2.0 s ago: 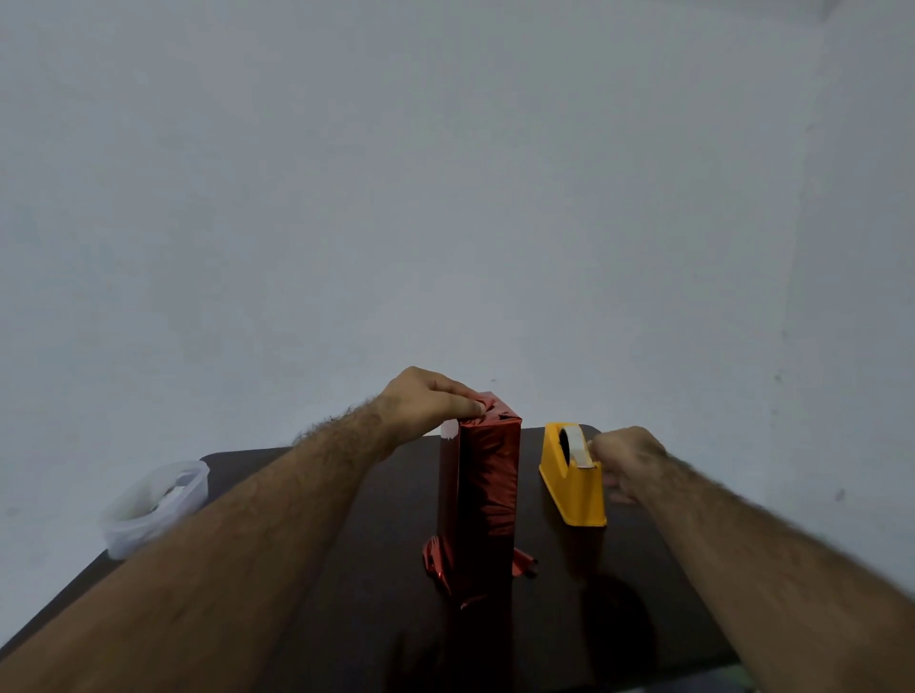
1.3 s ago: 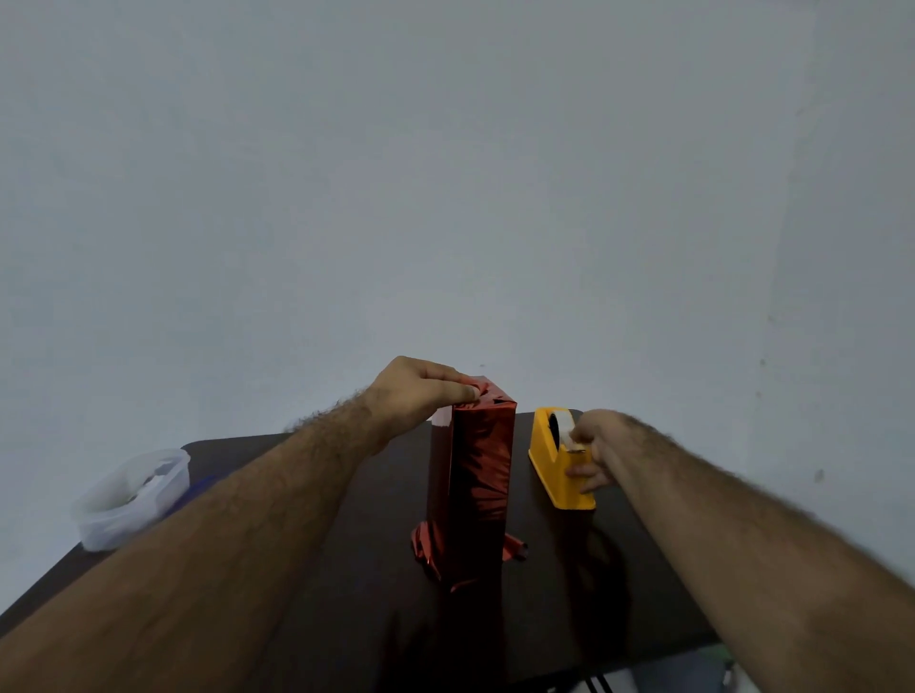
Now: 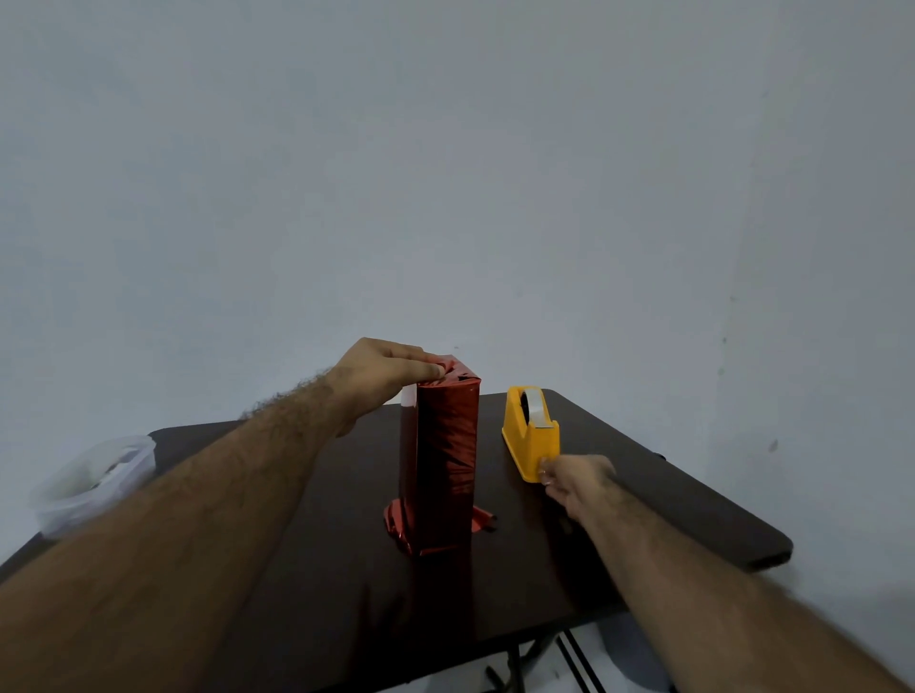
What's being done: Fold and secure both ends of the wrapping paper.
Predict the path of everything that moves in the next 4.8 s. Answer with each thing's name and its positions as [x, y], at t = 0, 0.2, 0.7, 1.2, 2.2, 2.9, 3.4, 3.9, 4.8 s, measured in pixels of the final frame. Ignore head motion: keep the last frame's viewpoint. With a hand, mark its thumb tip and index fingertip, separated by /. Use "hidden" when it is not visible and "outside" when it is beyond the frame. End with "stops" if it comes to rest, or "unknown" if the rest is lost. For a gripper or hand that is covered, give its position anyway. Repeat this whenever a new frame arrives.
box wrapped in red foil paper: [440, 460] [438, 460] [438, 460] [434, 462] [441, 462] [437, 461] [439, 460] [437, 461] [396, 426]
piece of clear tape: [545, 466] [529, 417] [465, 347] [442, 365] [454, 370] hidden hidden hidden hidden
left hand: [440, 370]/[446, 357] [437, 370]/[442, 357] [436, 372]/[440, 358] [434, 371]/[438, 358] [442, 371]/[444, 357] [435, 373]/[437, 360] [434, 366]/[441, 356] [421, 350]/[416, 334] [423, 444]/[360, 385]
right hand: [535, 468]/[550, 471] [522, 415]/[542, 423] [470, 346]/[466, 342] [453, 370]/[455, 359] [453, 364]/[473, 352] [430, 357]/[450, 383] [475, 360]/[470, 366] [439, 362]/[450, 378] [391, 435]/[421, 402]

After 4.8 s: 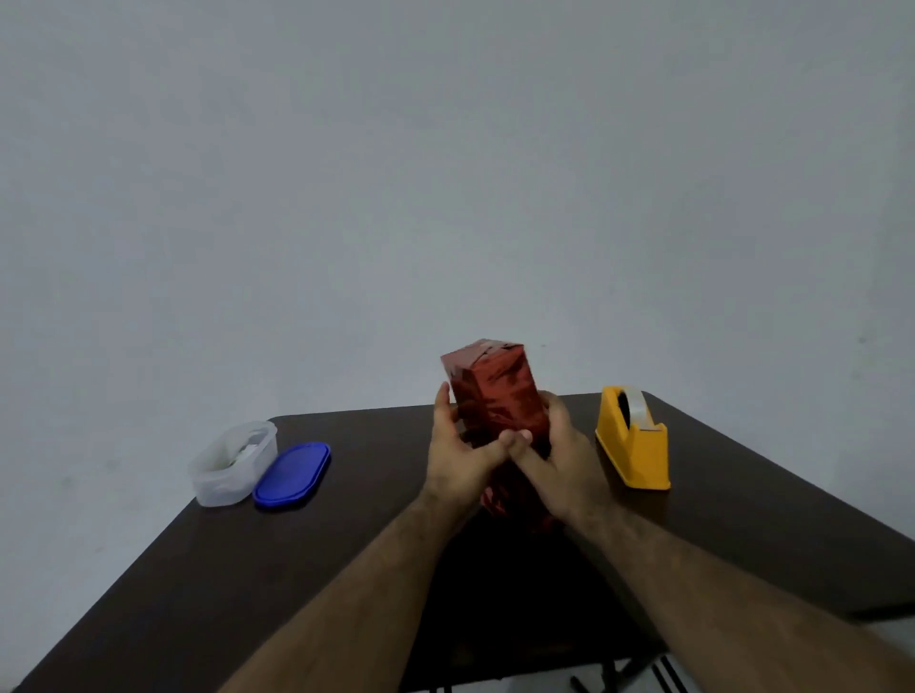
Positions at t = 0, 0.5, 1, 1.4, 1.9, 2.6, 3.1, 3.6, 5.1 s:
box wrapped in red foil paper: [500, 421] [485, 415] [508, 381] [492, 407] [496, 396] [485, 394] [486, 392] [474, 402] [483, 400]
left hand: [528, 440]/[462, 380] [497, 450]/[437, 367] [446, 426]/[454, 410] [478, 466]/[456, 435] [491, 432]/[454, 388] [498, 424]/[449, 381] [489, 423]/[447, 387] [460, 423]/[453, 399] [464, 428]/[452, 390]
right hand: [499, 430]/[523, 398] [536, 393]/[483, 438] [511, 434]/[528, 390] [505, 426]/[511, 398] [515, 390]/[531, 362] [463, 316]/[472, 318] [440, 308]/[456, 315] [525, 316]/[499, 309] [521, 313]/[544, 305]

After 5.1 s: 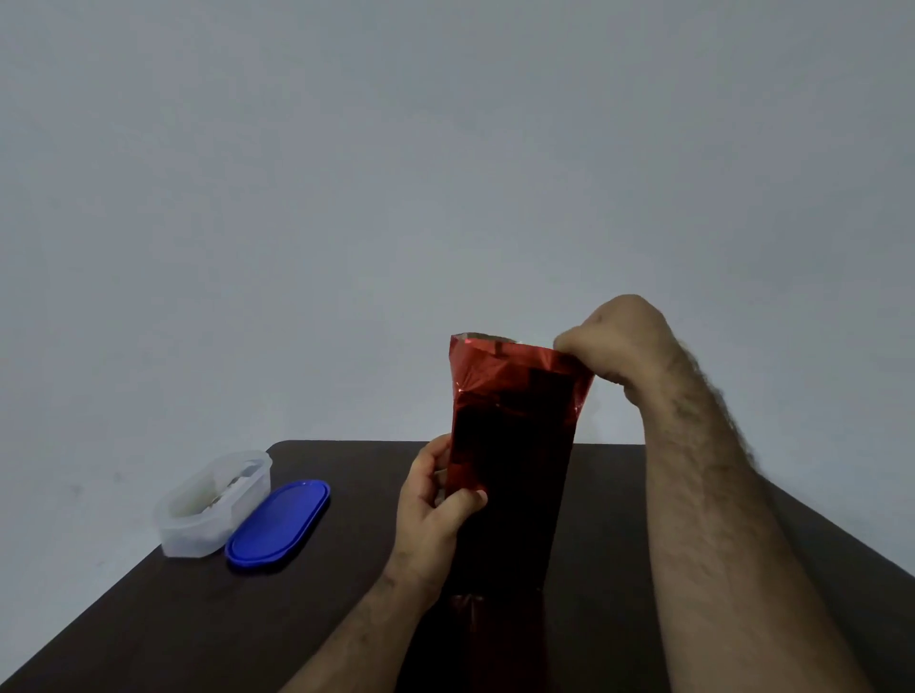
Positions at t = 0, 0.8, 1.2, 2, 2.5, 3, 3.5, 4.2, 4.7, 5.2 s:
box wrapped in red foil paper: [509, 464] [508, 466] [516, 467] [505, 486] [510, 486] [508, 481] [507, 482] [508, 484] [507, 483] [509, 490]
left hand: [481, 499]/[470, 444] [486, 497]/[466, 448] [492, 497]/[466, 437] [489, 405]/[493, 381] [497, 371]/[524, 370] [449, 376]/[477, 376] [484, 396]/[492, 380] [500, 388]/[507, 369] [455, 379]/[475, 385] [516, 449]/[504, 378]
right hand: [567, 353]/[599, 345] [599, 294]/[590, 286] [592, 383]/[563, 379] [536, 418]/[522, 396] [527, 403]/[522, 371] [568, 387]/[534, 382] [534, 412]/[522, 396] [543, 385]/[524, 366] [580, 383]/[546, 377] [528, 450]/[524, 385]

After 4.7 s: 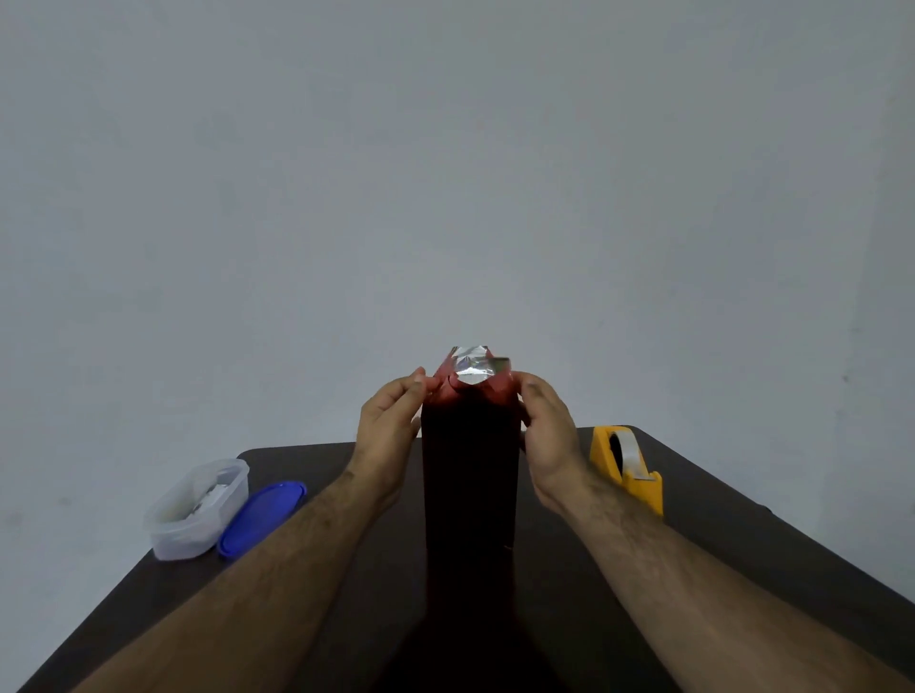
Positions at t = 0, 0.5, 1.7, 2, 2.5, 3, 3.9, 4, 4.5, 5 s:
box wrapped in red foil paper: [470, 460] [472, 465] [475, 470] [475, 471] [472, 472] [476, 471] [485, 476] stops
left hand: [425, 381]/[441, 385] [476, 433]/[463, 378] [483, 421]/[482, 385] [489, 437]/[483, 386] [491, 415]/[479, 382] [494, 431]/[480, 369] [506, 427]/[477, 374] stops
right hand: [522, 379]/[496, 375] [485, 433]/[480, 383] [485, 404]/[469, 388] [486, 396]/[490, 372] [490, 396]/[486, 391] [509, 392]/[500, 387] [653, 474]/[667, 482] [646, 480]/[667, 480] [637, 470]/[661, 464] [647, 486]/[651, 481]

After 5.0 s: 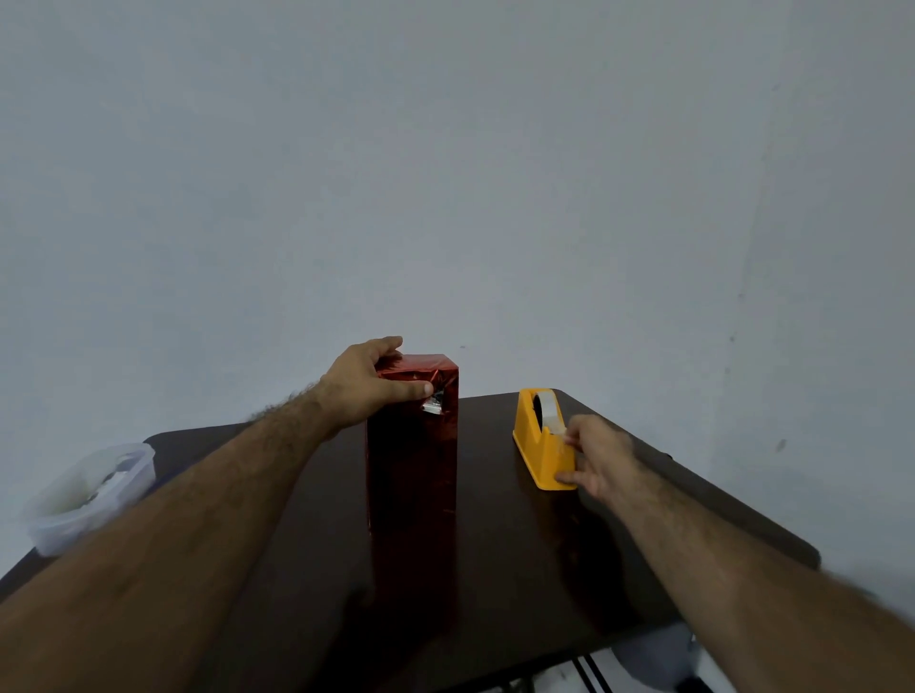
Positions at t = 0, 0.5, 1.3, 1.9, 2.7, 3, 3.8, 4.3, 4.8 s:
piece of clear tape: hidden hidden [545, 440] [411, 338] [394, 352] [402, 356] hidden hidden hidden
left hand: [428, 386]/[400, 338] [429, 386]/[401, 338] [432, 385]/[401, 338] [436, 391]/[402, 344] [437, 390]/[411, 347] [434, 391]/[379, 328] [432, 389]/[377, 329] [430, 393]/[376, 329] [381, 315]/[383, 305]
right hand: [562, 438]/[567, 435] [555, 447]/[579, 447] [541, 427]/[551, 451] [407, 328]/[413, 336] [393, 353]/[402, 359] [397, 359]/[409, 358] [426, 357]/[445, 332] [393, 357]/[422, 350] [446, 305]/[436, 324]

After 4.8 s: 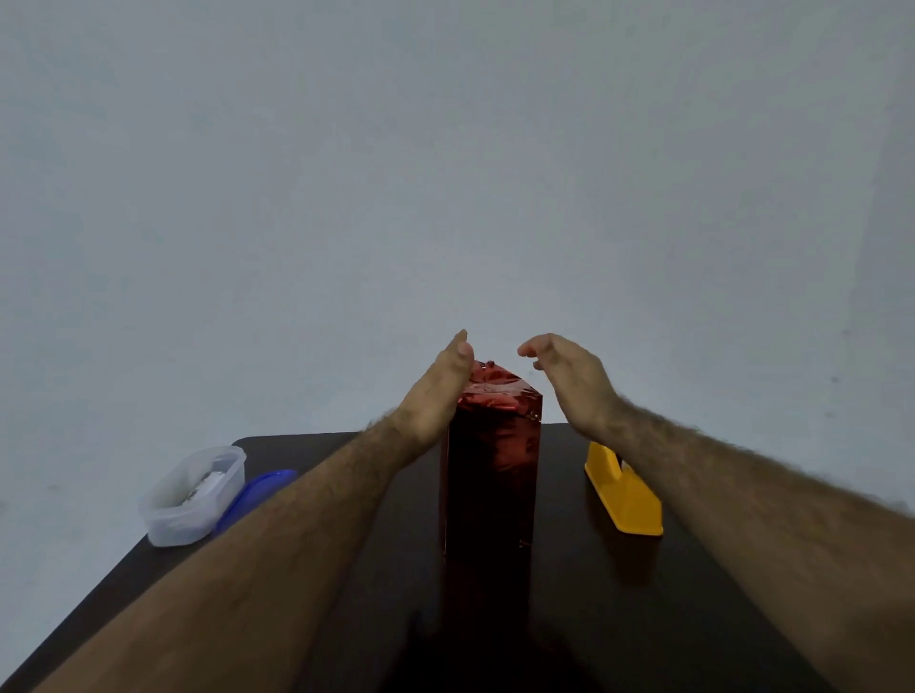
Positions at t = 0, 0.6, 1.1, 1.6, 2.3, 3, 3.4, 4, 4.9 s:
box wrapped in red foil paper: [490, 462] [490, 453] [480, 446] [473, 436] stops
left hand: [473, 342]/[468, 331] [471, 374]/[473, 372] [473, 383]/[472, 370] [469, 353]/[467, 356] [463, 346]/[462, 348] [472, 352]/[458, 333] [467, 349]/[458, 330] [465, 346]/[458, 330] [465, 348]/[463, 339]
right hand: [537, 334]/[521, 351] [515, 379]/[518, 387] [520, 367]/[524, 358] [496, 332]/[499, 333] [479, 348]/[487, 348] [494, 355]/[494, 342] [495, 350]/[489, 334] [479, 363]/[490, 355] [474, 344]/[480, 349]

